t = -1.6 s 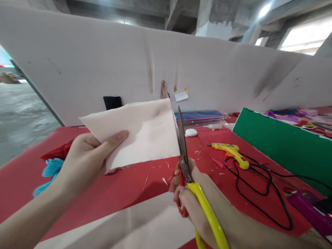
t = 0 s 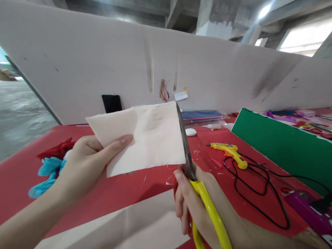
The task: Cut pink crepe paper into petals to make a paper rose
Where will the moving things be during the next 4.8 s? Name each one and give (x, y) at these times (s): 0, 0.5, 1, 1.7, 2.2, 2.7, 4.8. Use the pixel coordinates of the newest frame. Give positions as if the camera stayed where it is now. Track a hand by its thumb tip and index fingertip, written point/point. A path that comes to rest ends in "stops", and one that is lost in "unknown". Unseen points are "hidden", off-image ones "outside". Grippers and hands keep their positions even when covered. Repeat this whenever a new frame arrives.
folded pale pink crepe paper: (144, 137) (136, 133) (149, 148) (149, 147) (141, 131) (161, 168) hidden
scissors with yellow and red handles: (193, 182) (190, 179) (220, 155) (219, 148) (185, 193) (183, 202) (183, 202)
left hand: (131, 146)/(120, 161) (127, 138)/(124, 147) (142, 148)/(137, 147) (144, 144)/(142, 143) (132, 134)/(127, 143) (141, 159)/(155, 167) unknown
right hand: (165, 171)/(171, 186) (172, 178)/(168, 179) (180, 158)/(186, 160) (186, 145)/(192, 147) (188, 193)/(187, 196) (182, 172)/(156, 158) (194, 140)/(180, 145)

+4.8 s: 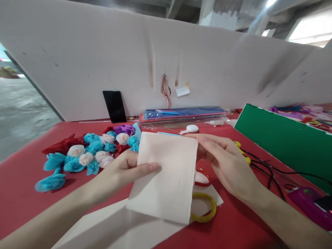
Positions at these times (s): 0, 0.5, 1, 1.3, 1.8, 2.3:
folded pale pink crepe paper: hidden (164, 171) (163, 171) (158, 186) (153, 188) (165, 170)
right hand: (198, 136)/(182, 140) (186, 150)/(185, 156) (182, 161)/(179, 161) (186, 183)/(176, 187) (187, 189)/(176, 196) (178, 158)/(178, 165)

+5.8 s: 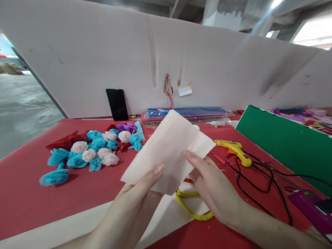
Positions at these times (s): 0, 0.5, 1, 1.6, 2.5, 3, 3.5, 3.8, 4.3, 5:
folded pale pink crepe paper: (169, 152) (170, 166) (169, 171) (170, 189) (166, 172) (169, 165) (161, 196) (160, 206) (160, 203) (159, 225)
right hand: (185, 151)/(172, 157) (177, 153)/(179, 171) (184, 159)/(175, 155) (194, 172)/(196, 189) (185, 164)/(184, 165) (183, 155)/(178, 154) (176, 175)/(168, 175) (175, 184)/(166, 185) (171, 168)/(166, 170) (177, 171)/(185, 181)

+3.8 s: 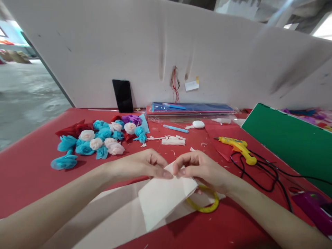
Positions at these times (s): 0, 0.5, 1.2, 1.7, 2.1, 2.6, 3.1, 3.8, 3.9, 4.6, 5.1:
folded pale pink crepe paper: (166, 195) (166, 193) (165, 212) (175, 187) (186, 166) (183, 157) (177, 145) (171, 144) (170, 145) (172, 152) (174, 154)
left hand: (174, 176)/(165, 185) (174, 178)/(154, 184) (177, 192)/(155, 198) (174, 177)/(153, 181) (165, 161)/(151, 176) (180, 165)/(181, 171) (173, 148)/(171, 153) (177, 155)/(178, 148) (176, 156)/(181, 149) (171, 146)/(166, 166) (165, 140)/(165, 129)
right hand: (181, 175)/(172, 176) (177, 160)/(172, 162) (184, 163)/(191, 174) (177, 158)/(182, 170) (194, 141)/(194, 151) (195, 139)/(195, 149) (184, 150)/(184, 152) (181, 151)/(175, 150) (180, 153)/(174, 150) (178, 149)/(176, 162) (180, 147)/(185, 164)

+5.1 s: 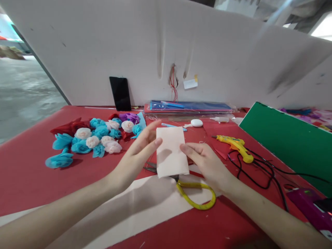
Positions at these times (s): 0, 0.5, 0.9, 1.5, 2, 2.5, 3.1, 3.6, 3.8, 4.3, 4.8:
folded pale pink crepe paper: (172, 151) (167, 202) (168, 170) (168, 165) (171, 150) (171, 154) (172, 158) (173, 157) (173, 164) (182, 182) (179, 183)
left hand: (162, 137)/(162, 127) (167, 184)/(163, 187) (163, 164)/(155, 169) (161, 153)/(159, 161) (162, 142)/(162, 151) (158, 152)/(169, 153) (149, 159)/(161, 178) (140, 158)/(156, 177) (145, 163)/(160, 182) (152, 177)/(165, 197) (166, 167)/(163, 182)
right hand: (178, 145)/(183, 162) (167, 190)/(190, 189) (178, 155)/(182, 166) (180, 149)/(182, 157) (183, 147)/(184, 152) (193, 151)/(184, 145) (200, 158)/(194, 167) (199, 160)/(195, 173) (191, 164)/(185, 183) (177, 177)/(173, 200) (178, 179)/(178, 203)

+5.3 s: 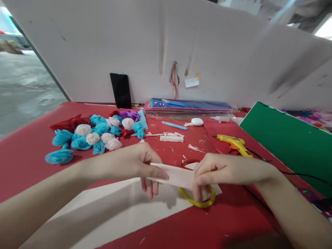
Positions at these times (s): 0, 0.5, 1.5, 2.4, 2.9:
folded pale pink crepe paper: (175, 176) (174, 160) (183, 166) (179, 180) (176, 167)
left hand: (170, 179)/(166, 194) (171, 164)/(165, 179) (181, 184)/(169, 221) (174, 188)/(178, 194) (174, 165)/(166, 181)
right hand: (196, 186)/(200, 209) (180, 160)/(182, 165) (191, 143)/(194, 153) (174, 166)/(173, 173) (184, 162)/(166, 161)

